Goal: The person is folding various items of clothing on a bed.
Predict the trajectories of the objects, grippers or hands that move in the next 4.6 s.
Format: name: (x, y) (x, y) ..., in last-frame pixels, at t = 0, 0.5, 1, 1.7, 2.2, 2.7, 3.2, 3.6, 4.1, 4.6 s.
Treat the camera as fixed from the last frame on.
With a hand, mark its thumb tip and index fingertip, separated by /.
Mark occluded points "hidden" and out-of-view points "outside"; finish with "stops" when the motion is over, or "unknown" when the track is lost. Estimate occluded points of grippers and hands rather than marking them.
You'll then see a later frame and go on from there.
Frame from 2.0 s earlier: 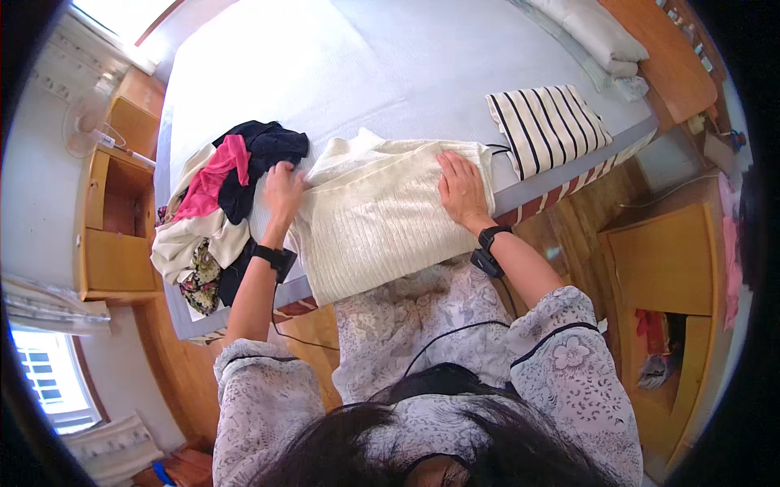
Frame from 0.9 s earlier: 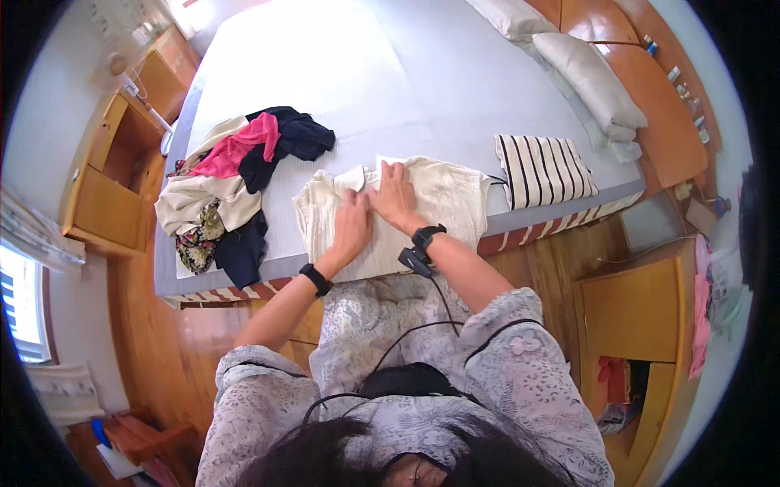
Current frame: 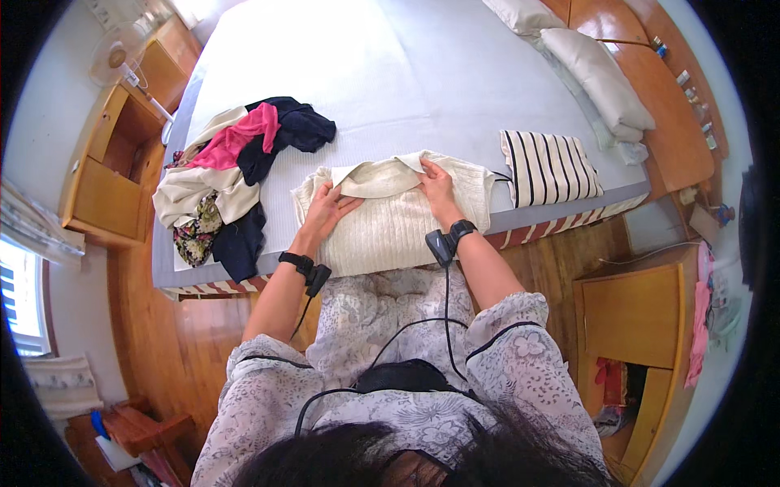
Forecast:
cream knit polo shirt: (390, 217) (387, 216) (387, 216) (376, 207) (369, 190) (371, 189) (374, 187) (372, 189) stops
left hand: (339, 185)/(344, 181) (326, 193)/(333, 193) (328, 186)/(333, 182) (330, 201)/(336, 187) (319, 191)/(319, 193) (320, 189)/(321, 190) (314, 184)/(321, 182) (312, 178)/(316, 174) (319, 181)/(317, 156) (317, 193)/(329, 165)
right hand: (418, 171)/(419, 159) (408, 167)/(404, 167) (430, 166)/(422, 165) (415, 164)/(412, 167) (415, 174)/(414, 173) (402, 183)/(401, 169) (419, 167)/(410, 169) (421, 169)/(413, 171) (428, 160)/(423, 155) (417, 185)/(411, 162)

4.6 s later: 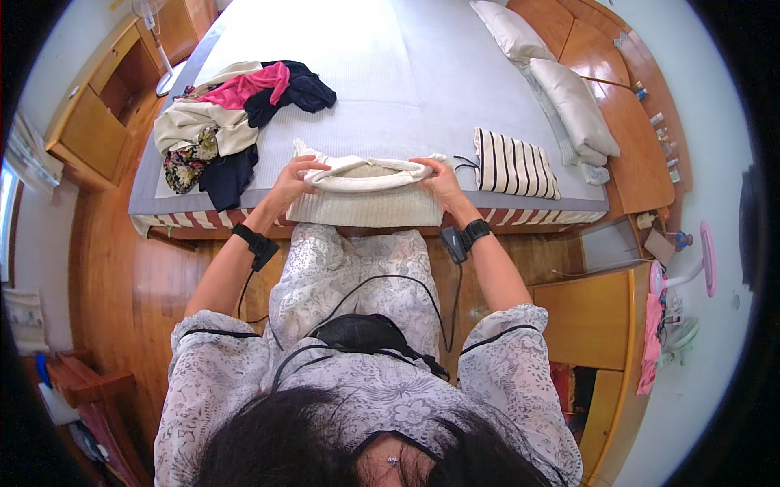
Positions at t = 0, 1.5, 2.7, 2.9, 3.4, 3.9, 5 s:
cream knit polo shirt: (366, 190) (335, 219) (399, 165) (398, 180) (398, 185) (403, 189) (424, 193)
left hand: (316, 194)/(328, 165) (337, 215)/(340, 213) (312, 140)/(332, 144) (317, 139)/(340, 139) (324, 157)/(346, 127) (336, 196)/(352, 137) (357, 196)/(364, 196)
right hand: (417, 185)/(411, 162) (350, 252)/(341, 238) (449, 112)/(450, 113) (464, 135)/(473, 133) (472, 143)/(484, 134) (469, 141)/(488, 133) (484, 133)/(474, 131)

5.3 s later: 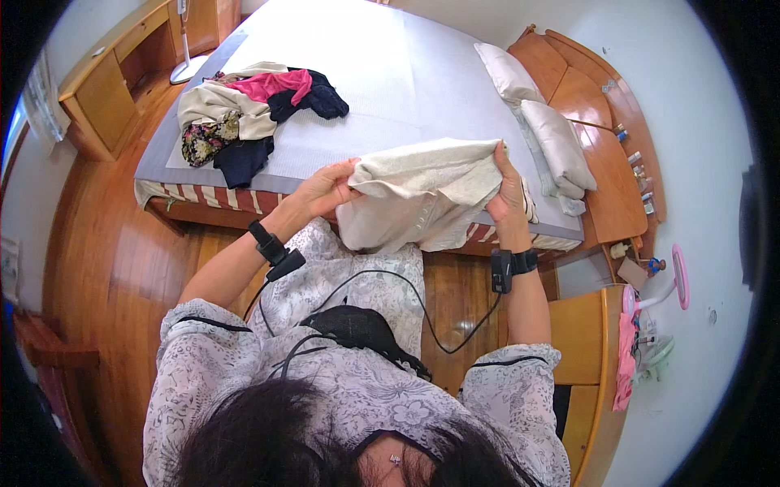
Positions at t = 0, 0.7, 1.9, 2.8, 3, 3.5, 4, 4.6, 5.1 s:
cream knit polo shirt: (420, 191) (437, 180) (394, 157) (393, 194) (380, 201) (358, 205) (359, 201) (364, 203) (367, 202)
left hand: (356, 162)/(369, 160) (391, 198)/(395, 174) (360, 66)/(357, 60) (318, 129)/(321, 138) (315, 142)/(316, 151) (319, 144)/(309, 135) (312, 148)/(306, 153) (393, 152)/(396, 145) (409, 162)/(405, 162)
right hand: (498, 145)/(486, 144) (512, 128)/(489, 124) (486, 170)/(484, 164) (493, 171)/(487, 182) (474, 175)/(469, 184) (425, 161)/(430, 155) (407, 174)/(415, 160) (413, 172)/(421, 160) (416, 168)/(421, 159)

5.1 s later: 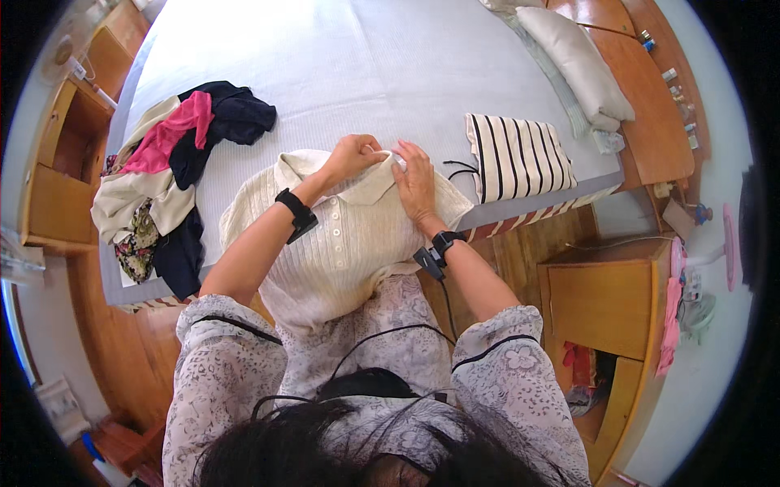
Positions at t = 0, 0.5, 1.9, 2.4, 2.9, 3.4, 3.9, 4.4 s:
cream knit polo shirt: (344, 237) (342, 239) (339, 228) (332, 227) (333, 223) (326, 222) (338, 221) (334, 221)
left hand: (384, 157)/(379, 157) (328, 158)/(329, 144) (284, 151)/(279, 152) (242, 187)/(239, 185) (239, 172)/(231, 180) (231, 176)/(225, 172) (231, 172)/(222, 169) (223, 170)/(214, 170)
right hand: (396, 167)/(400, 148) (393, 170)/(401, 165) (387, 143)/(399, 147) stops

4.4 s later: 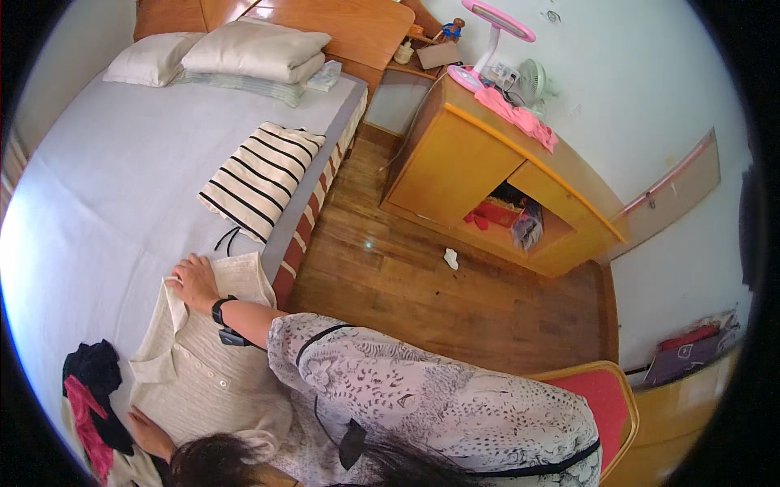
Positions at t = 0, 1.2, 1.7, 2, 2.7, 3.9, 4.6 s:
left hand: (133, 409)/(131, 414) (135, 407)/(130, 410) (137, 409)/(137, 414) (137, 399)/(142, 408) (142, 403)/(142, 408) (153, 431)/(153, 436) (214, 407)/(236, 416)
right hand: (170, 283)/(177, 280) (172, 281)/(179, 277) (171, 283)/(178, 278) (176, 276)/(184, 268) (176, 280)/(179, 274) (218, 240)/(219, 235) (260, 316)/(262, 312)

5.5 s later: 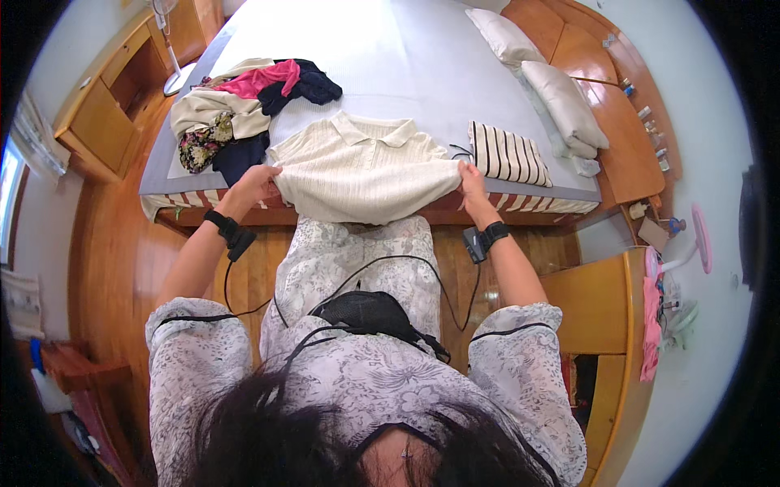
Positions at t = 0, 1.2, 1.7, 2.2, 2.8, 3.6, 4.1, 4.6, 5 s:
cream knit polo shirt: (366, 173) (372, 160) (372, 65) (366, 139) (367, 139) (366, 145) (367, 154) (370, 148) (375, 154)
left hand: (281, 167)/(287, 172) (276, 99)/(279, 105) (278, 51)/(286, 52) (289, 165)/(290, 167) (286, 163)/(286, 165) (282, 151)/(278, 147) (336, 115)/(342, 104) (332, 125)/(340, 117) (347, 107)/(342, 110)
right hand: (457, 164)/(451, 167) (474, 120)/(476, 116) (482, 80)/(480, 74) (448, 175)/(446, 171) (454, 176)/(457, 172) (462, 164)/(463, 161) (414, 119)/(410, 107) (413, 133)/(409, 124) (413, 117)/(416, 123)

